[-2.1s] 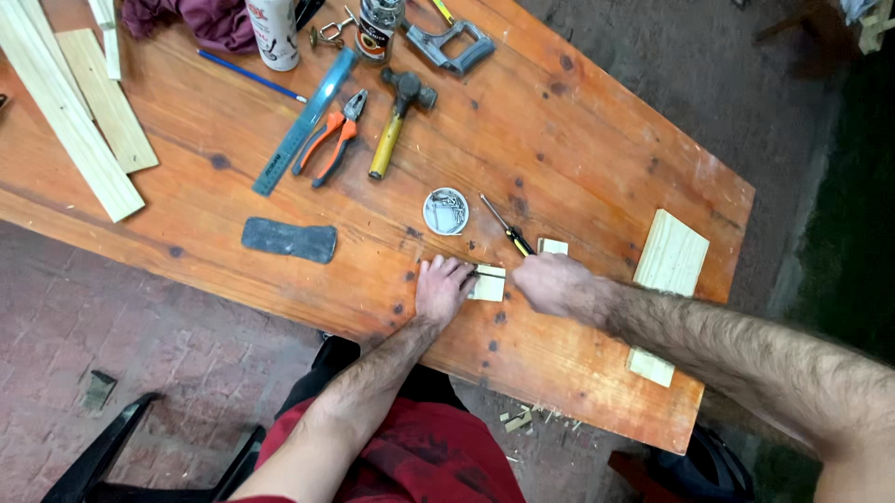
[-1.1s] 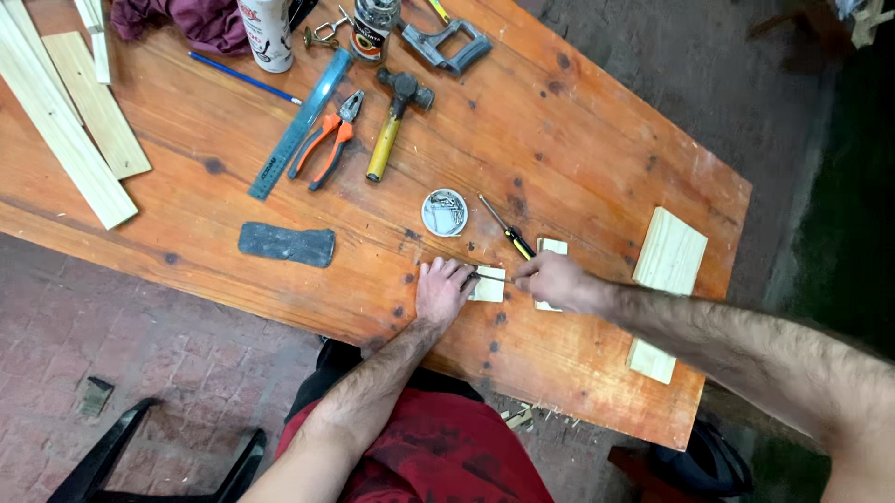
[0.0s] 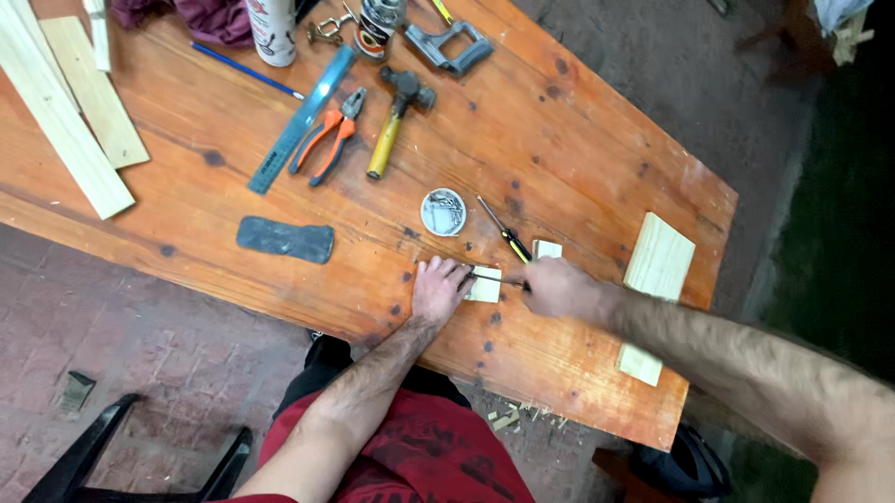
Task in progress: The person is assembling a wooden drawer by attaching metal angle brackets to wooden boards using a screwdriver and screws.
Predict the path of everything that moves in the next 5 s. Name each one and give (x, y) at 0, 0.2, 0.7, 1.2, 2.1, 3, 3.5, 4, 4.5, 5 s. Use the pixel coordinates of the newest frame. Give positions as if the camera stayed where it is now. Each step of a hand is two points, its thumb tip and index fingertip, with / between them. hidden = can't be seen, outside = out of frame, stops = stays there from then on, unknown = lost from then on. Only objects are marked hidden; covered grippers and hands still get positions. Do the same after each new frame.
long screwdriver with black handle: (510, 282) (503, 281) (501, 277) (500, 279) (544, 322) (539, 306) (535, 315) (536, 317) (535, 320) (534, 325)
left hand: (473, 280)/(472, 270) (473, 278)/(472, 269) (473, 279)/(470, 269) (470, 279)/(468, 271) (432, 213)/(438, 206) (437, 220)/(441, 213) (435, 214)/(440, 213) (435, 208)/(441, 207) (440, 215)/(443, 215) (447, 267)/(455, 268)
right hand: (519, 293)/(507, 289) (528, 286)/(522, 289) (504, 283)/(502, 271) (512, 278)/(509, 280) (548, 338)/(544, 330) (543, 323)/(539, 316) (537, 333)/(533, 324) (537, 335)/(533, 327) (536, 334)/(532, 326) (534, 343)/(531, 333)

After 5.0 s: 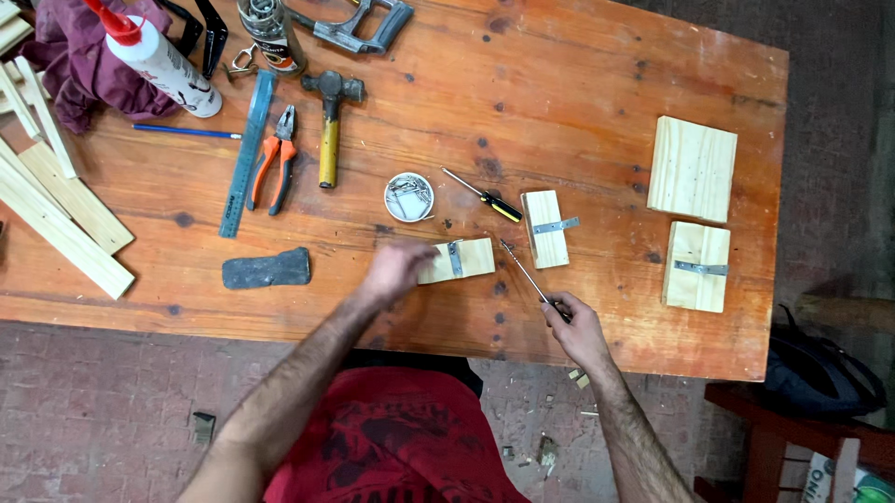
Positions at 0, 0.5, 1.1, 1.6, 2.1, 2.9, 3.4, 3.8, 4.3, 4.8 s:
long screwdriver with black handle: (540, 289) (527, 293) (525, 292) (519, 296) (520, 299) (516, 292) (507, 283) (500, 278) (483, 266) (473, 263)
left hand: (428, 258)/(437, 255) (449, 268)/(457, 264) (453, 267)/(459, 263) (460, 265)/(462, 263) (456, 263)/(463, 264) (462, 269)/(460, 264) stops
right hand: (544, 308)/(540, 299) (533, 307)/(529, 299) (531, 307)/(527, 297) (524, 311)/(520, 301) (525, 313)/(521, 303) (530, 310)/(538, 307) (524, 299)/(534, 299) (520, 293)/(532, 292) (501, 264)/(509, 278) (493, 267)/(497, 268)

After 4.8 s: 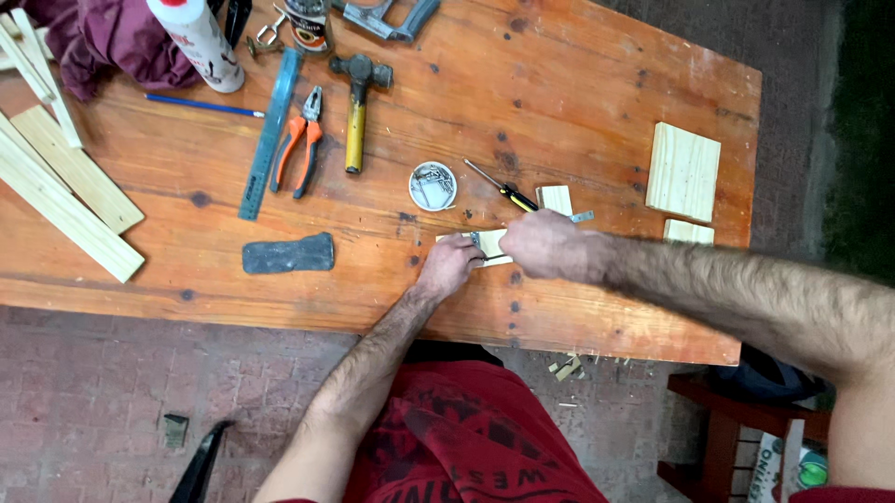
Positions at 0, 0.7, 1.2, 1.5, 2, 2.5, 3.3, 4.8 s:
right hand: (524, 258)/(527, 259) (534, 265)/(543, 266) (538, 267)/(549, 267) (533, 269)/(546, 268) (526, 268)/(528, 273) (514, 276)/(520, 263) (538, 267)/(542, 276) (509, 263)/(506, 267)

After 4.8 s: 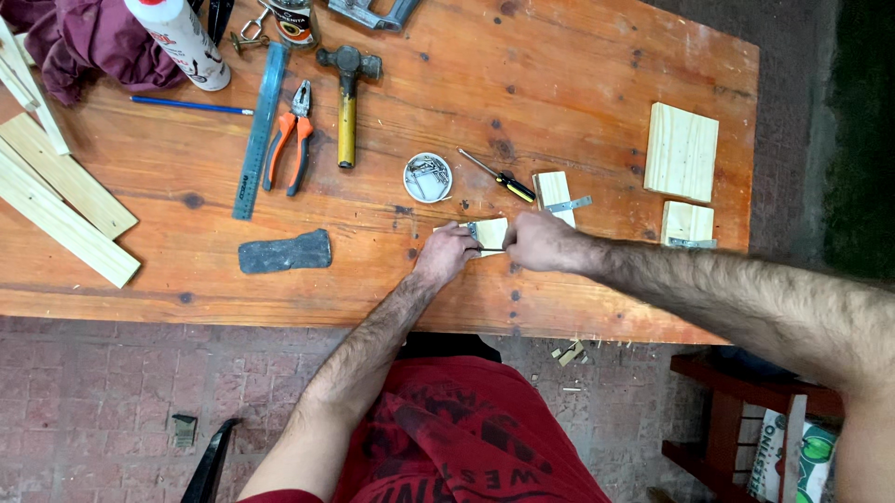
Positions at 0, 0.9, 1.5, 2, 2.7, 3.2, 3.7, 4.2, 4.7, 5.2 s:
right hand: (506, 251)/(504, 255) (532, 262)/(531, 268) (526, 262)/(528, 265) (509, 250)/(507, 249) (511, 268)/(521, 257) (517, 240)/(510, 249) (518, 242)/(515, 247) (514, 237)/(508, 246) (516, 244)/(519, 248) (527, 238)/(539, 251)

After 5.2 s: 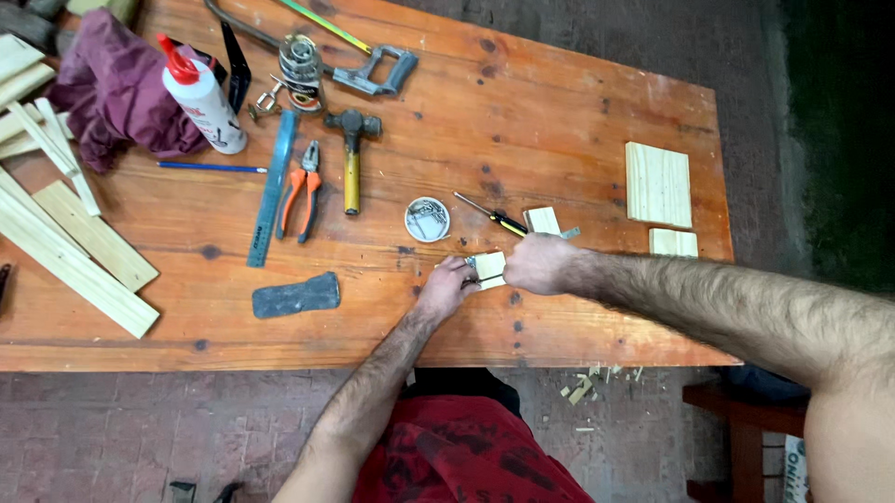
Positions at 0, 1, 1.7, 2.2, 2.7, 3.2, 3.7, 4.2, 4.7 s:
right hand: (522, 271)/(534, 282) (505, 266)/(509, 275) (514, 270)/(510, 269) (509, 283)/(507, 278) (492, 264)/(507, 269) (507, 274)/(511, 273) (508, 265)/(512, 269) (506, 267)/(508, 274) (510, 264)/(514, 267)

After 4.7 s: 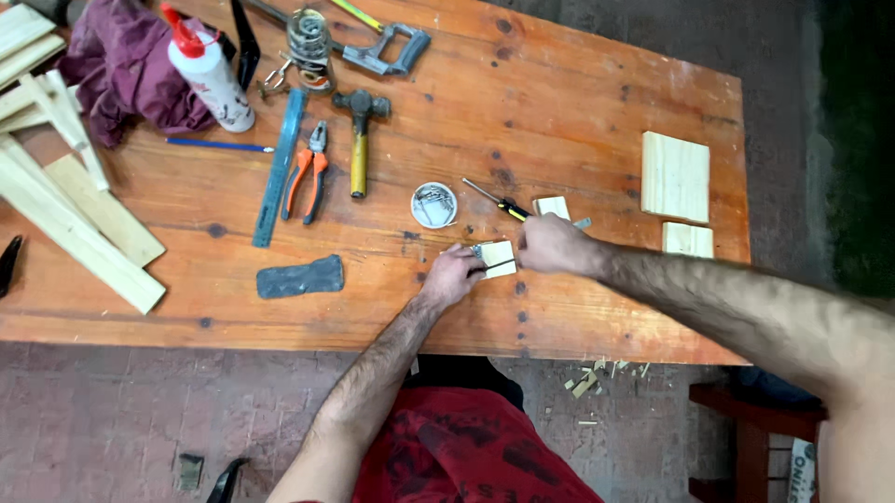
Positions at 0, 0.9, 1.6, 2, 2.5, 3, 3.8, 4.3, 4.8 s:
long screwdriver with black handle: (513, 260) (518, 266) (506, 264) (507, 260) (523, 268) (596, 297) (639, 276) (625, 272) (628, 275)
small wooden block with metal angle bracket: (480, 261) (481, 261) (478, 260) (477, 255) (482, 256) (485, 258) (539, 252) (556, 240) (601, 252)
left hand: (486, 275)/(485, 269) (489, 274)/(487, 269) (486, 272)/(485, 266) (489, 268)/(487, 262) (489, 270)/(489, 263) (467, 259)/(472, 244) (546, 267)/(520, 232) (550, 241)/(554, 242) (604, 271)/(582, 226)
right hand: (519, 254)/(522, 257) (523, 266)/(525, 271) (526, 272)/(532, 270) (502, 252)/(513, 257) (526, 270)/(529, 272) (609, 312)/(603, 304) (645, 290)/(643, 282) (631, 285)/(631, 277) (630, 284)/(630, 277)

